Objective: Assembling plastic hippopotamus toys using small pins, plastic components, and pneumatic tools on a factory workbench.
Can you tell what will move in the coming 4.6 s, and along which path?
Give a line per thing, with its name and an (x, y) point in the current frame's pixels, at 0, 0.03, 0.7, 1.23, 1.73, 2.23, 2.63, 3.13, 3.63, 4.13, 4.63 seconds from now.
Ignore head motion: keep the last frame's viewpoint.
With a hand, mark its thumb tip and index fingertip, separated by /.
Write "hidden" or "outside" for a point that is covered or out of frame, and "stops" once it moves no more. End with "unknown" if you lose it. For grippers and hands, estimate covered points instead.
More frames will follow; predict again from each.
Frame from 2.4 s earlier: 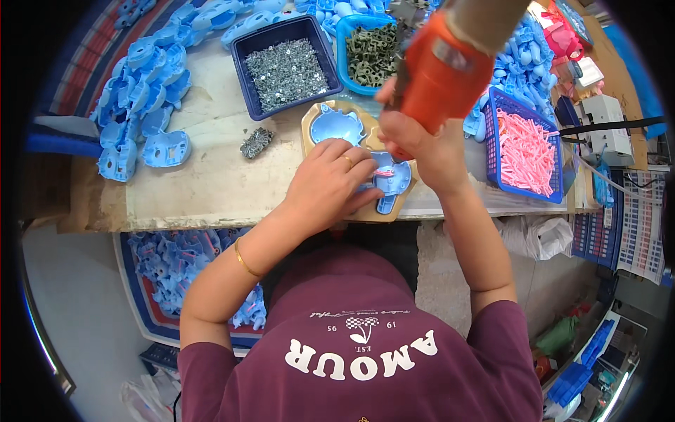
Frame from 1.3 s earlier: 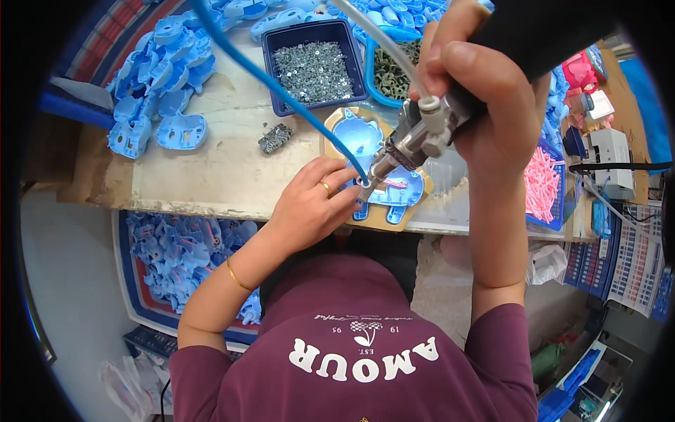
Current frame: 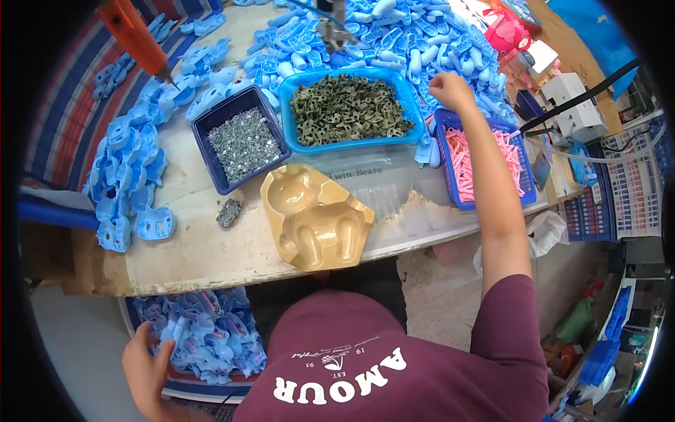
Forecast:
small blue hippo leg piece: hidden hidden (415, 108) (357, 228) (326, 234) (306, 238) (304, 245) (309, 255) stops
small blue hippo leg piece: hidden hidden hidden hidden hidden (385, 133) (345, 234) (344, 231) (342, 250) stops
blue hippo body shell: hidden hidden hidden hidden hidden hidden hidden (130, 181) (254, 228) (302, 217) (316, 213)
left hand: (167, 344)/(151, 329) (160, 343)/(142, 327) (303, 265)/(312, 235) (349, 263)/(354, 241) (321, 266)/(324, 245) (315, 264)/(313, 246) (310, 266)/(309, 249) (125, 188)/(119, 179) (200, 256)/(204, 244) (295, 256)/(288, 218) (336, 246)/(330, 206)
right hand: (423, 84)/(429, 80) (423, 88)/(430, 84) (421, 102)/(415, 95) (421, 96)/(419, 93) (415, 54)/(401, 38) (404, 132)/(397, 122) (347, 260)/(356, 247) (345, 243)/(356, 239) (313, 234)/(297, 196) (331, 254)/(306, 197) (357, 241)/(343, 202)

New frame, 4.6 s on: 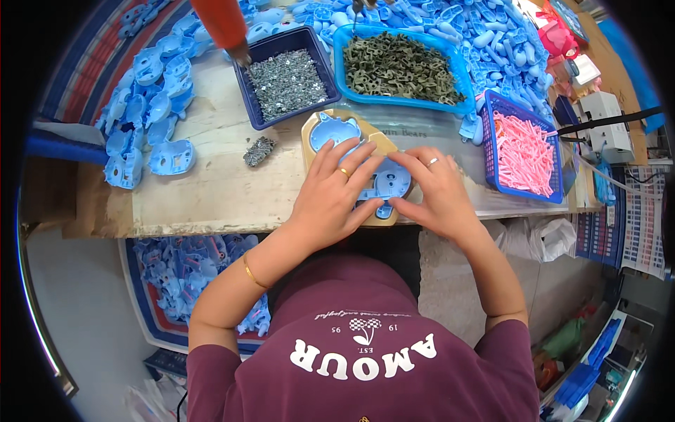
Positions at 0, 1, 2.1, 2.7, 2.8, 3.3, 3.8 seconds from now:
small olive plastic link: hidden (437, 86) (367, 152) (370, 168) (368, 169) (367, 176) (364, 174)
pink plastic lever pin: hidden hidden hidden (510, 140) (510, 141) (385, 176) (381, 176)
left hand: (375, 202)/(380, 157) (374, 201)/(382, 162) (360, 151)/(361, 148) (362, 161)/(362, 162) (360, 161)/(359, 163) (367, 159)/(364, 167) (365, 161)/(360, 170)
right hand: (397, 201)/(392, 156) (435, 86)/(430, 80) (477, 130)/(473, 117) (508, 144)/(507, 136) (511, 143)/(511, 136) (394, 186)/(397, 178) (389, 183)/(395, 176)

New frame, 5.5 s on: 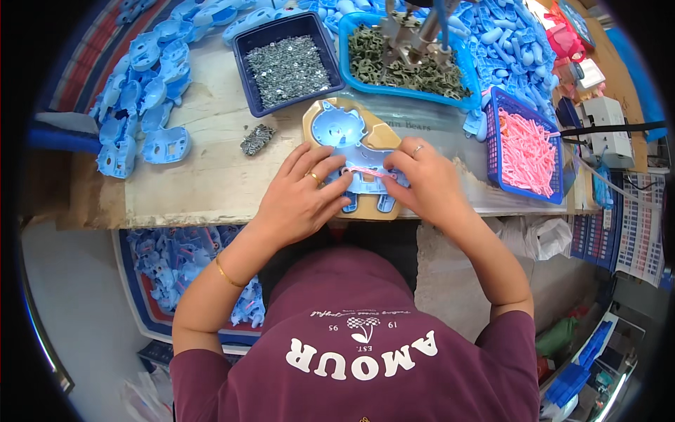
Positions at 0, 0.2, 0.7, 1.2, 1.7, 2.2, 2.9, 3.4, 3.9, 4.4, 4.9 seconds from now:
orange electric screwdriver: outside outside outside outside outside (420, 9) (464, 79) (453, 89) hidden hidden hidden
black pneumatic screwdriver with blue hose: (417, 30) (417, 30) (417, 30) (417, 30) (417, 30) (417, 30) (417, 30) (417, 30) (427, 9) outside (440, 68)
left hand: (342, 202)/(350, 178) (342, 200)/(350, 177) (339, 194)/(347, 171) (276, 108)/(275, 97) (295, 85)/(290, 82) (363, 142)/(355, 131) (377, 192)/(378, 166) (375, 189)/(370, 172) (354, 188)/(344, 142) (352, 193)/(341, 148) (355, 195)/(345, 156)
right hand: (386, 178)/(387, 169) (389, 178)/(393, 171) (346, 154)/(353, 120) (208, 6)/outside (290, 21)/outside (334, 53)/(330, 20) (397, 115)/(396, 90) (393, 124)/(399, 107) (439, 60)/(411, 2) unknown

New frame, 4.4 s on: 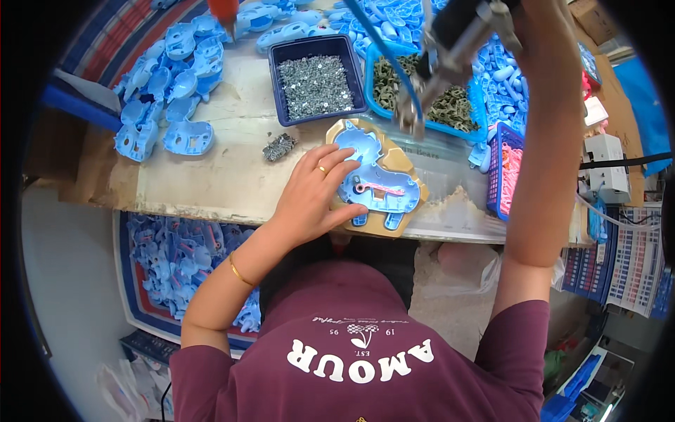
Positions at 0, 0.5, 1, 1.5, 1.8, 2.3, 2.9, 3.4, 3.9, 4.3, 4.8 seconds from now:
black pneumatic screwdriver with blue hose: (459, 32) (454, 103) (504, 60) (427, 5) stops
blue hippo body shell: (372, 175) (372, 175) (382, 176) (200, 256) hidden hidden hidden hidden hidden hidden hidden
pink plastic lever pin: (382, 189) (382, 189) (382, 189) (198, 253) hidden hidden hidden hidden hidden hidden hidden
small blue hippo leg piece: hidden hidden hidden hidden (479, 96) (434, 187) (388, 195) (393, 203) (357, 196) (362, 202) (362, 202)
small blue hippo leg piece: hidden hidden hidden hidden hidden hidden (488, 110) (475, 94) (396, 209) stops
left hand: (361, 209)/(356, 166) (363, 211)/(359, 174) (361, 212)/(357, 191) (179, 280)/(170, 265) (186, 248)/(173, 212) (388, 218)/(421, 197) (374, 227)/(383, 217) (382, 233)/(386, 223) (353, 225)/(355, 214) (273, 156)/(276, 139) (189, 111)/(187, 104)

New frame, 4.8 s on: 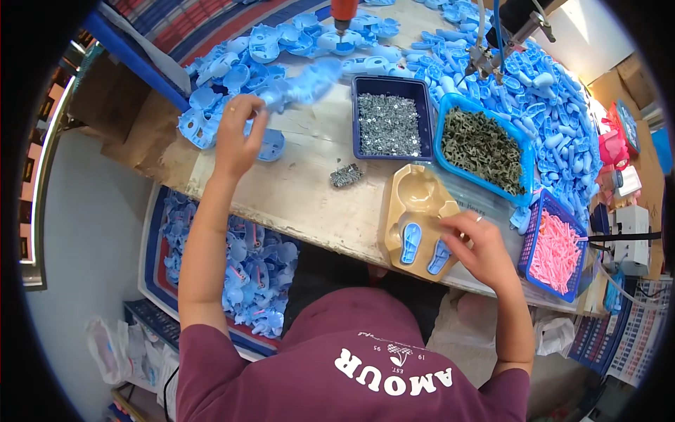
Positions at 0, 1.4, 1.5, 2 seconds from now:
blue hippo body shell: (298, 87) (429, 218) stops
left hand: (266, 116)/(265, 108) (430, 258)/(449, 223) stops
right hand: (445, 242)/(443, 221) (442, 263)/(455, 226) (445, 260)/(456, 226) (509, 177)/(511, 173)

